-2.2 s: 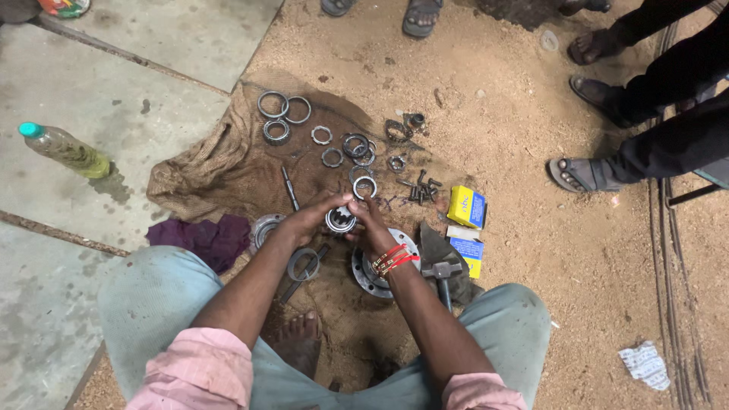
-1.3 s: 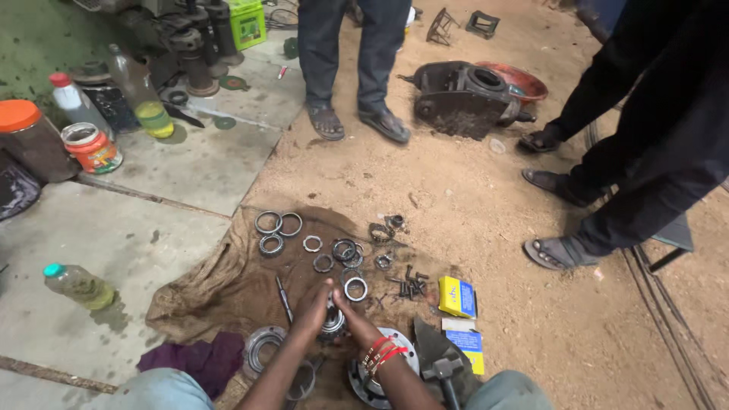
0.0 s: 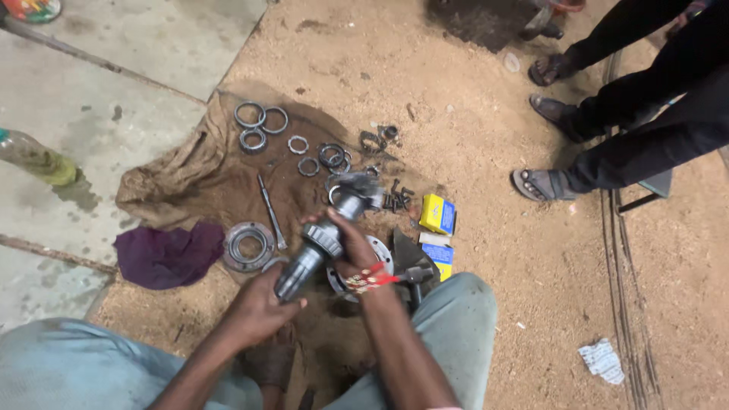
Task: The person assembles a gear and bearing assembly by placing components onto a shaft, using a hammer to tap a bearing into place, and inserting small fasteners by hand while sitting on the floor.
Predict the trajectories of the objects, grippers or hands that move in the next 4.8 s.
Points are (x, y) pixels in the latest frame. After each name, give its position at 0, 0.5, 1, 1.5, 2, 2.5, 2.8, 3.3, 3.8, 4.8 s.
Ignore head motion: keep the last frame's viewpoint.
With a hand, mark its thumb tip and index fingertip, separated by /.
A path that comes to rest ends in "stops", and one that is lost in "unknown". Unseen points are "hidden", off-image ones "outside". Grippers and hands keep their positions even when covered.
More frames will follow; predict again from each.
pinion gear shaft with roller bearing: (325, 237) (434, 259) (423, 264) (429, 258) (430, 255) (433, 257) (432, 258) (428, 267) (430, 269) (433, 264)
dark flat metal bar: hidden (298, 265) (294, 274) (298, 275) (295, 266) (305, 229) (331, 231) (377, 251) (379, 269) (317, 268)
left hand: (304, 306)/(297, 278) (295, 260)/(295, 252) (289, 276)/(290, 272) (305, 268)/(301, 262) (293, 273)/(292, 271) (310, 231)/(303, 218) (334, 235)/(331, 215) (370, 251)/(397, 232) (366, 263)/(393, 242) (324, 269)/(319, 265)
right hand: (331, 211)/(322, 213) (415, 254)/(424, 243) (406, 255)/(414, 244) (415, 255)/(423, 238) (416, 261)/(428, 233) (424, 255)/(434, 239) (429, 258)/(447, 239) (420, 264)/(444, 233) (422, 266)/(439, 241) (430, 255)/(439, 237)

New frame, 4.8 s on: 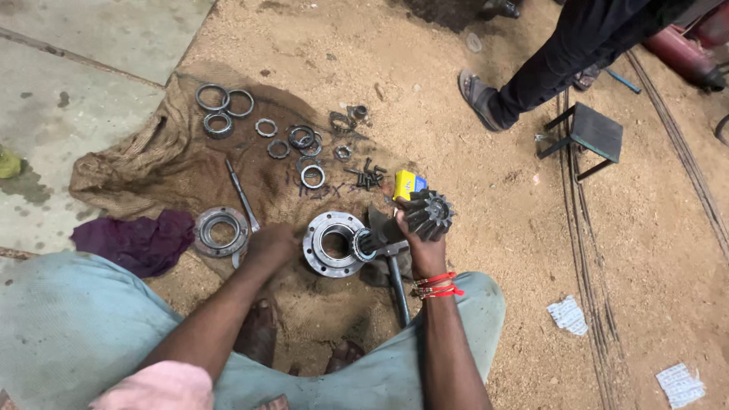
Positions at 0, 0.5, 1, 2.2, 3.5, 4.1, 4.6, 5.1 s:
pinion gear shaft with roller bearing: (401, 227) (402, 231) (407, 233) (266, 320) (289, 272) (300, 256) (299, 252) (304, 247)
dark flat metal bar: (289, 225) (265, 223) stops
left hand: (297, 242)/(292, 239) (355, 274)/(355, 221) (372, 267)/(363, 227) (287, 333)/(279, 336) (281, 236)/(286, 256) (309, 221)/(285, 241) (322, 220)/(294, 230) (318, 234)/(293, 227)
right hand: (398, 218)/(406, 201) (400, 219)/(405, 206) (421, 215)/(432, 212) (318, 237)/(330, 256) (294, 294)/(291, 246) (295, 272)/(300, 236) (303, 253)/(299, 236) (301, 260)/(311, 231)

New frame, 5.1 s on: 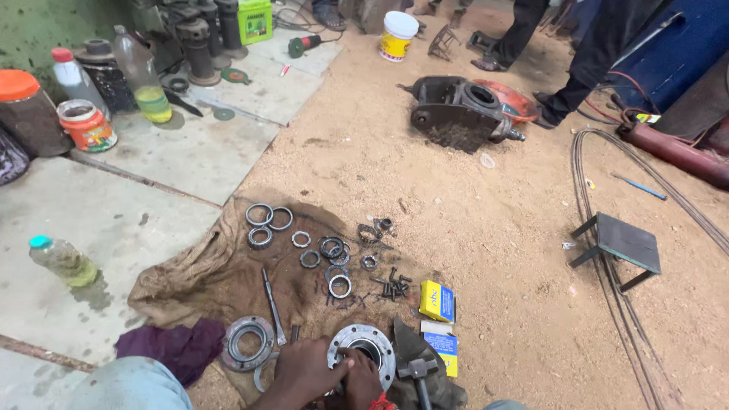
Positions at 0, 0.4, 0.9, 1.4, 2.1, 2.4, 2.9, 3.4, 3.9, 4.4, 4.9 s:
pinion gear shaft with roller bearing: (334, 376) (324, 380) (317, 378) (321, 376) (332, 364) (329, 374) (335, 313) (336, 265) (337, 274) (330, 294) (330, 294)
left hand: (349, 363)/(324, 355) (351, 363)/(325, 352) (353, 342)/(329, 346) (354, 349)/(338, 348) (354, 362)/(344, 345) (349, 354)/(339, 343) (353, 313)/(343, 309) (344, 265)/(336, 263) (350, 272)/(330, 249) (311, 260)/(309, 267) (300, 347)/(292, 345)
right hand: (331, 390)/(342, 355) (326, 404)/(335, 364) (330, 392)/(331, 365) (329, 394)/(339, 370) (334, 382)/(344, 345) (352, 383)/(350, 365) (353, 399)/(357, 353) (357, 383)/(366, 366) (355, 374)/(364, 362) (367, 362)/(371, 359) (383, 332)/(394, 339)

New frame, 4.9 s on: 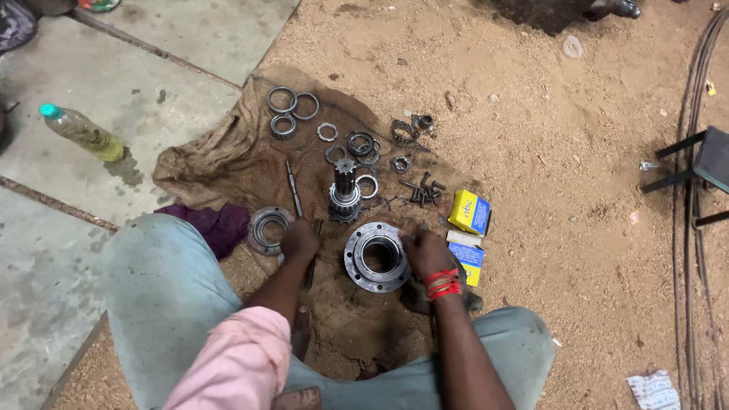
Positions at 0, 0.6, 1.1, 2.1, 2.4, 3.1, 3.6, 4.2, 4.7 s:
steel-handled hammer: (437, 290) (437, 290) (436, 304) (405, 297) (404, 276) (409, 300) (406, 285) (387, 199) (400, 188)
steel chisel punch: (294, 191) (293, 184) (298, 177) (343, 195) (349, 198) (367, 163) (371, 166) (375, 168) (381, 170)
left hand: (317, 235)/(309, 231) (300, 194)/(294, 195) (303, 173)/(297, 165) (352, 219)/(349, 214) (354, 207)/(359, 209) (374, 168)/(374, 161) (379, 175)/(375, 163) (383, 176)/(385, 165) (383, 178)/(382, 166)
right hand: (400, 234)/(412, 242) (444, 288)/(456, 281) (425, 309)/(440, 305) (424, 283)/(399, 315) (416, 278)/(393, 308) (421, 293)/(401, 319) (417, 279)/(399, 307) (388, 193)/(399, 153) (403, 188)/(418, 143)

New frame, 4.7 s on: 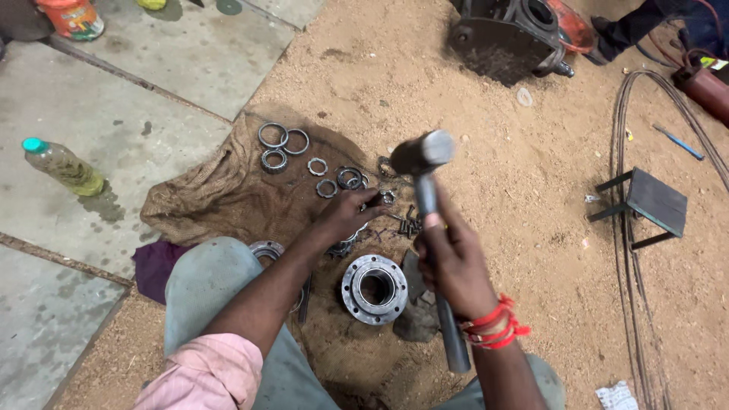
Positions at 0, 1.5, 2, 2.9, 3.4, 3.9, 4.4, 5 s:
steel-handled hammer: (433, 225) (418, 319) (402, 310) (368, 183) (373, 201) (360, 222) (482, 249) (467, 235)
steel chisel punch: (371, 203) (318, 191) (329, 192) (329, 189) (329, 188) (327, 195) (378, 203) (372, 203)
left hand: (385, 212)/(381, 201) (323, 183)/(327, 179) (336, 198)/(341, 190) (341, 189)/(345, 182) (342, 193)/(342, 188) (338, 198)/(337, 197) (378, 209)/(381, 203) (376, 214)/(373, 210)
right hand: (428, 225)/(435, 184) (418, 311)/(420, 291) (401, 310)/(404, 282) (369, 200)/(368, 141) (365, 199)/(361, 154) (349, 216)/(349, 175) (483, 256)/(489, 206) (470, 246)/(474, 191)

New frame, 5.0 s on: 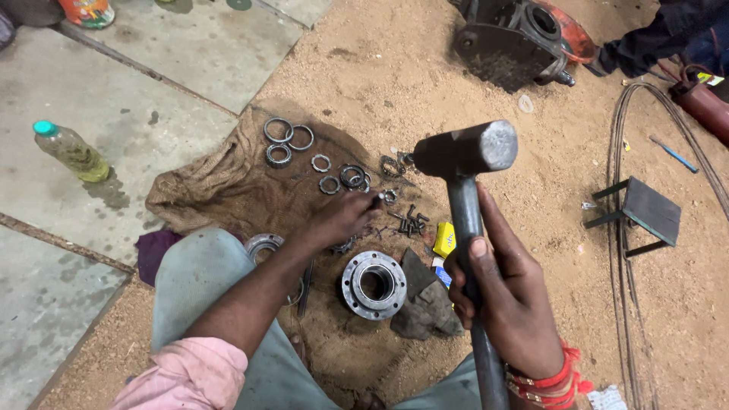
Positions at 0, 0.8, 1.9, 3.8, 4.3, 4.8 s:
steel-handled hammer: (470, 233) (438, 240) (401, 256) hidden hidden (425, 352)
steel chisel punch: (375, 203) (372, 203) (363, 215) hidden hidden (297, 236)
left hand: (378, 213)/(376, 209) (376, 214)/(380, 208) (377, 220)/(376, 215) (314, 225)/(307, 216) (316, 230)/(307, 228) (310, 219)/(299, 216)
right hand: (474, 243)/(478, 191) (432, 237)/(439, 193) (395, 255)/(396, 221) (433, 264)/(430, 277) (418, 256)/(416, 268) (431, 324)/(430, 337)

